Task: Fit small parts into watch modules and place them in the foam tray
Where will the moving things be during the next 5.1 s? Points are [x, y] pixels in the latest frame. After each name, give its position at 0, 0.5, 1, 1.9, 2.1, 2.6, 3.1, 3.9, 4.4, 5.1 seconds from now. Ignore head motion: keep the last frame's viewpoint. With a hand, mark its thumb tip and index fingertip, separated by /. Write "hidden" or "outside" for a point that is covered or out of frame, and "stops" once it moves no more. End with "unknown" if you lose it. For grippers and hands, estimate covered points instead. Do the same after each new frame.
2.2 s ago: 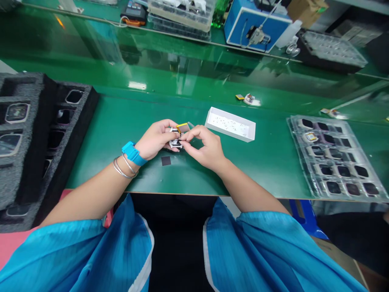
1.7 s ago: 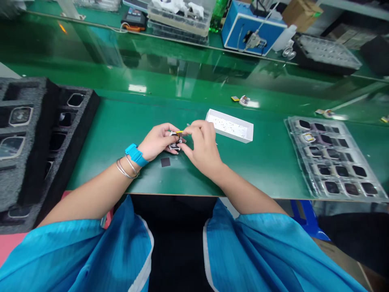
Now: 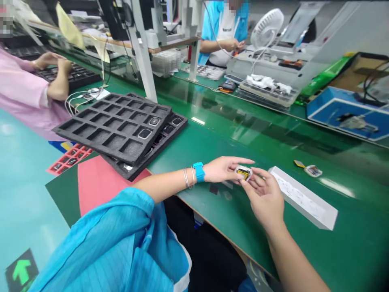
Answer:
watch module with yellow battery: [244, 173] [134, 145] [135, 146] stops
watch module with yellow battery: [313, 171] [313, 171] [333, 166] [273, 171] [268, 170] [268, 171] [269, 172] [269, 171] [270, 171] [278, 177]
left hand: [249, 183]/[256, 166] [142, 146]/[134, 137] [165, 144]/[163, 137] [252, 176]/[254, 159] [250, 181]/[254, 161] [253, 184]/[253, 162] [254, 183]/[253, 162] [254, 183]/[254, 161] [256, 183]/[254, 161] [254, 180]/[252, 159]
right hand: [239, 183]/[249, 172] [289, 155]/[326, 156] [304, 159]/[306, 157] [256, 174]/[254, 174] [252, 175]/[249, 174] [253, 176]/[249, 179] [253, 176]/[250, 178] [252, 173]/[251, 175] [252, 174]/[250, 174] [275, 173]/[271, 174]

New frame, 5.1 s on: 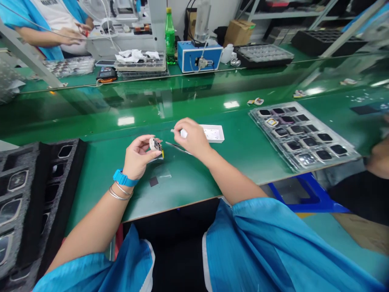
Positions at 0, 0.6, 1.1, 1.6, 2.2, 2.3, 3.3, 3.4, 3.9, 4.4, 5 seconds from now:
watch module with yellow battery: [156, 146] [155, 146] [152, 144] [150, 148] [146, 145] [146, 145] [160, 157] [160, 157] [160, 156] [159, 157] [141, 175]
left hand: [163, 153]/[153, 137] [161, 153]/[153, 138] [159, 151]/[150, 136] [151, 155]/[150, 138] [145, 150]/[147, 135] [145, 150]/[147, 135] [165, 153]/[166, 149] [165, 153]/[167, 149] [167, 157]/[167, 151] [163, 154]/[165, 151] [146, 175]/[150, 167]

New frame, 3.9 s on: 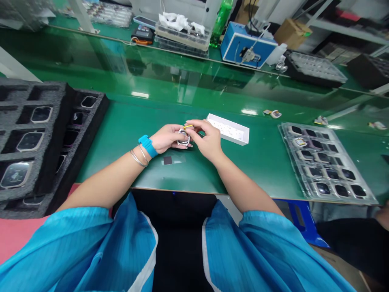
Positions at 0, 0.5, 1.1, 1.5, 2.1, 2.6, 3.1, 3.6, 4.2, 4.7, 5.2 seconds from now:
watch module with yellow battery: [184, 137] [182, 138] [161, 149] [161, 150] [182, 134] [183, 136] [182, 136] [183, 138] [182, 138] [183, 130] [186, 130]
small black adhesive pad: [170, 160] [170, 160] [170, 160] [170, 161] [191, 132] hidden hidden hidden hidden hidden hidden
left hand: [191, 140]/[192, 134] [187, 136]/[190, 134] [166, 151]/[172, 145] [165, 152]/[171, 152] [184, 131]/[187, 127] [186, 133]/[190, 132] [187, 133]/[190, 132] [187, 134]/[191, 130] [187, 135]/[191, 132] [185, 131]/[189, 124] [193, 132]/[193, 127]
right hand: [187, 130]/[185, 124] [189, 127]/[189, 119] [171, 158]/[170, 157] [170, 157]/[170, 159] [190, 134]/[194, 135] [186, 137]/[191, 132] [185, 137]/[189, 134] [188, 130]/[191, 128] [187, 130]/[187, 131] [184, 134]/[183, 135] [183, 137]/[184, 121]

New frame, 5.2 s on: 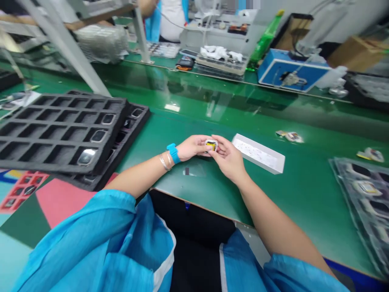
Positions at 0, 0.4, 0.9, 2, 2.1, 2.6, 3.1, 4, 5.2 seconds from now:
watch module with yellow battery: [211, 146] [162, 123] [108, 97] [114, 104] stops
watch module with yellow battery: [292, 136] [292, 136] hidden [236, 131] [220, 143] [218, 142] [217, 142] [219, 144] [212, 142]
left hand: [217, 149]/[218, 144] [166, 128]/[169, 115] [118, 103]/[109, 95] [220, 130]/[221, 131] [221, 136]/[223, 139] [220, 142]/[222, 133] [218, 152]/[214, 134] [219, 153]/[215, 138] [212, 147]/[210, 135]
right hand: [207, 152]/[209, 137] [239, 128]/[244, 119] unknown

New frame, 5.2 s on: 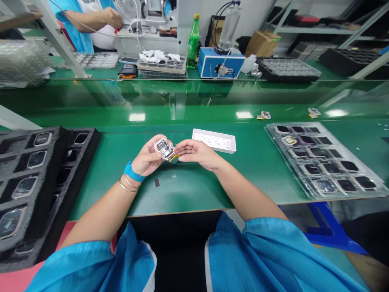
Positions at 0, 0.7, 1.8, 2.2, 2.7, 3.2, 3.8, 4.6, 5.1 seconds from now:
watch module with yellow battery: [165, 149] [172, 152] [163, 147] [164, 148] [166, 151] [169, 156] [169, 157] [170, 157] [169, 150]
small black adhesive pad: [157, 182] [157, 182] [157, 182] [157, 183] [173, 156] hidden hidden hidden hidden
left hand: [165, 155]/[164, 141] [174, 156]/[174, 145] [164, 144]/[164, 142] [165, 145]/[165, 144] [168, 147]/[167, 144] [172, 151]/[173, 150] [173, 152]/[174, 150] [173, 154]/[177, 150] [174, 151]/[176, 142]
right hand: [178, 160]/[177, 150] [181, 148]/[178, 141] [156, 180]/[157, 179] [157, 179]/[159, 180] [175, 156]/[177, 159] [174, 153]/[176, 147] [173, 156]/[173, 150] [173, 151]/[174, 153] [169, 154]/[170, 140]

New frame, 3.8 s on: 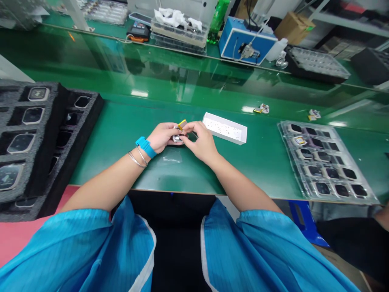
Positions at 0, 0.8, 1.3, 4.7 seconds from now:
left hand: [183, 132]/[184, 131] [183, 134]/[187, 131] [185, 130]/[187, 122] unknown
right hand: [182, 136]/[183, 130] [183, 131]/[184, 133] [179, 133]/[182, 118] unknown

